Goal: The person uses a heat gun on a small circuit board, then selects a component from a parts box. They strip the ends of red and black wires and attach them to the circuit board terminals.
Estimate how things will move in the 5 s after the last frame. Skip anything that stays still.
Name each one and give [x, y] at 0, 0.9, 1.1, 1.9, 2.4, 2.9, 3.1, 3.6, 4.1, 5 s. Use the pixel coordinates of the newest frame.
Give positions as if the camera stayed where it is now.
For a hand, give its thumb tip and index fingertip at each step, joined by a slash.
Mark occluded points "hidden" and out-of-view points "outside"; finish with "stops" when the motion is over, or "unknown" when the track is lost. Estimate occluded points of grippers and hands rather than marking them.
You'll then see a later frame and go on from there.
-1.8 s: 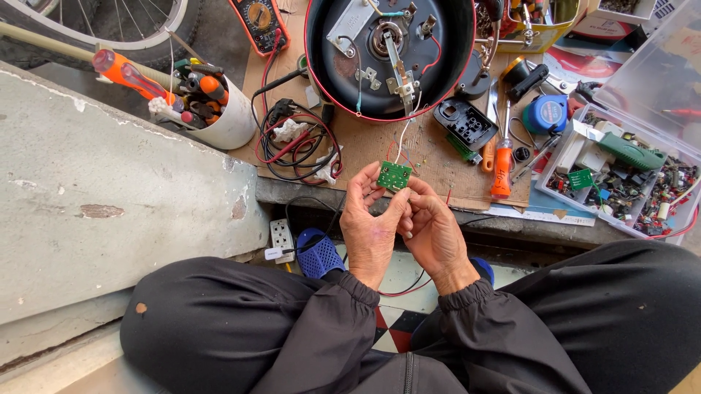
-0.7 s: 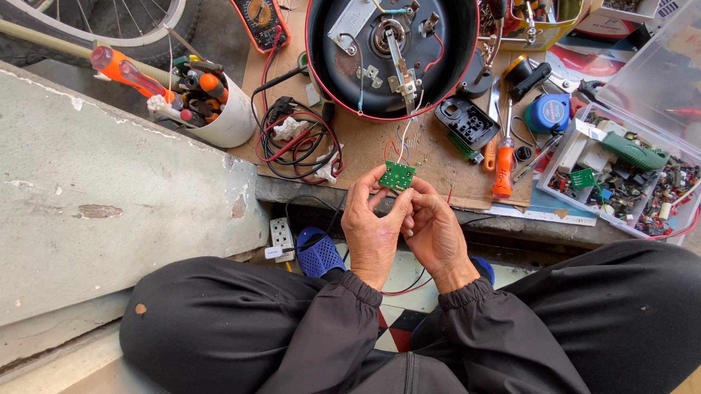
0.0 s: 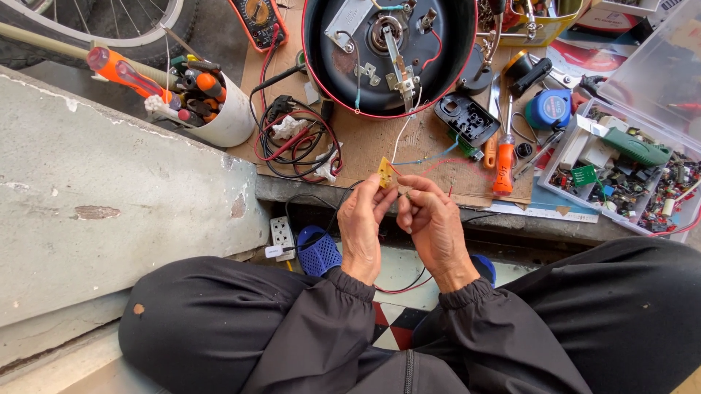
left hand: [377, 176]/[386, 173] [365, 170]/[384, 173] [365, 170]/[383, 172] [366, 171]/[384, 173] [366, 171]/[384, 173] [369, 176]/[383, 174] [374, 180]/[370, 159] [387, 184]/[375, 163] [387, 184]/[369, 163] [411, 188]/[410, 184]
right hand: [415, 195]/[404, 176] [426, 187]/[420, 175] [432, 183]/[430, 175] [435, 185]/[435, 180] [433, 185]/[434, 178] [429, 186]/[435, 173] [424, 187]/[434, 170] [423, 187]/[431, 173] [421, 186]/[428, 173] [416, 189]/[426, 172]

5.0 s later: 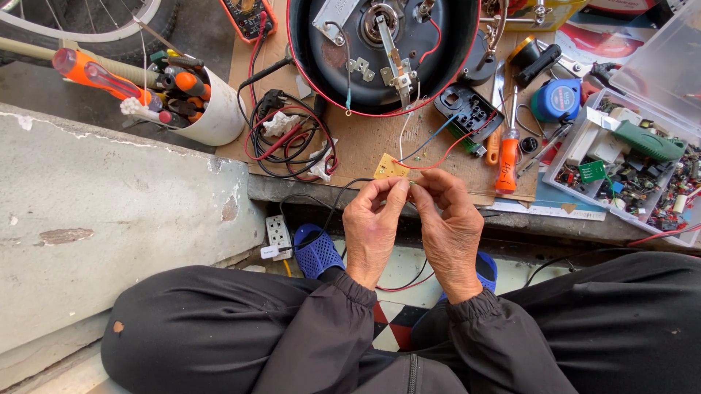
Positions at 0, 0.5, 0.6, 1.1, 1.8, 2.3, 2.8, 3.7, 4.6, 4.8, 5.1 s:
left hand: [408, 185]/[407, 181] [409, 186]/[407, 183] [406, 185]/[404, 182] [407, 186]/[403, 182] [407, 185]/[405, 183] [410, 187]/[406, 182] [397, 188]/[390, 173] [389, 184]/[391, 172] [401, 191]/[389, 169] [403, 192]/[394, 174] [404, 193]/[396, 177]
right hand: [413, 187]/[423, 169] [415, 186]/[422, 169] [425, 183]/[425, 170] [426, 182]/[424, 171] [412, 188]/[413, 179] [424, 178]/[422, 176] [425, 178]/[421, 179] [424, 178]/[421, 180] [418, 176]/[417, 180] stops

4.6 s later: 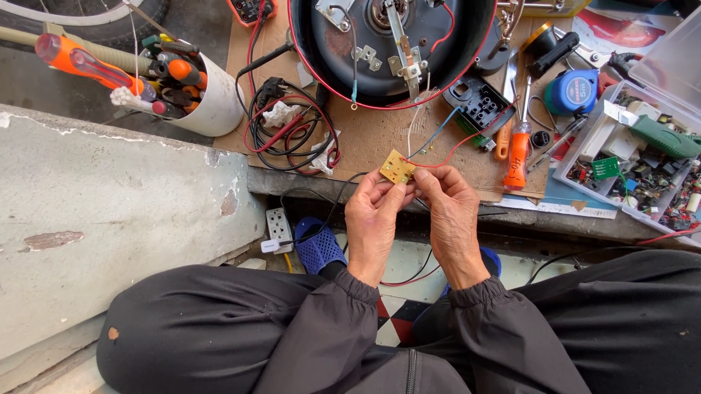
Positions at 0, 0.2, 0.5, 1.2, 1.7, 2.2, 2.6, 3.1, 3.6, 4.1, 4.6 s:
small green and yellow circuit board with wires: [398, 169] [399, 169] [400, 170] [405, 171] [407, 172] [411, 173] [408, 171] [409, 171] [410, 172] [407, 171] [403, 170]
left hand: [404, 185]/[391, 163] [405, 186]/[396, 167] [406, 188]/[398, 171] [410, 190]/[405, 176] [414, 190]/[408, 175] [416, 191]/[412, 177] [415, 191]/[410, 178] [416, 191]/[411, 177] [417, 192]/[412, 178] [415, 191]/[410, 177] [410, 187]/[404, 176]

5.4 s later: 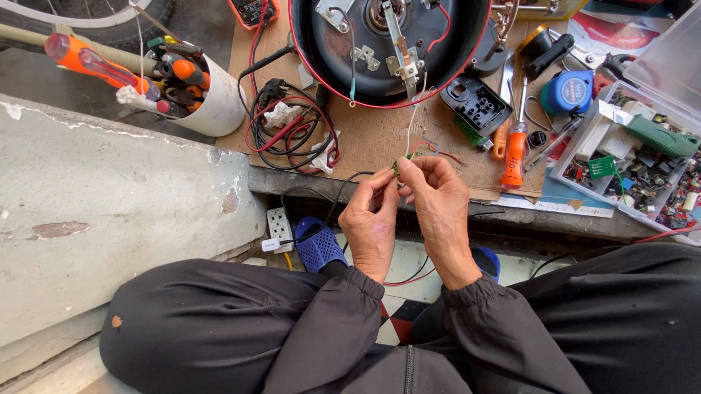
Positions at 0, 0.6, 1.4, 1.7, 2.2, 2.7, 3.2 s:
small green and yellow circuit board with wires: [400, 167] [404, 170] [412, 164] [418, 166] [410, 165] [408, 164] [413, 168]
left hand: [396, 182]/[392, 171] [386, 180]/[383, 162] [408, 190]/[389, 149] [411, 185]/[393, 148] [419, 178]/[398, 147] [400, 172]/[396, 158] [408, 176]/[403, 166]
right hand: [403, 161]/[406, 165] [416, 171]/[413, 167] [417, 168]/[410, 161] [419, 172]/[409, 164] [420, 174]/[410, 167] [423, 159]/[417, 161] [423, 164]/[422, 163]

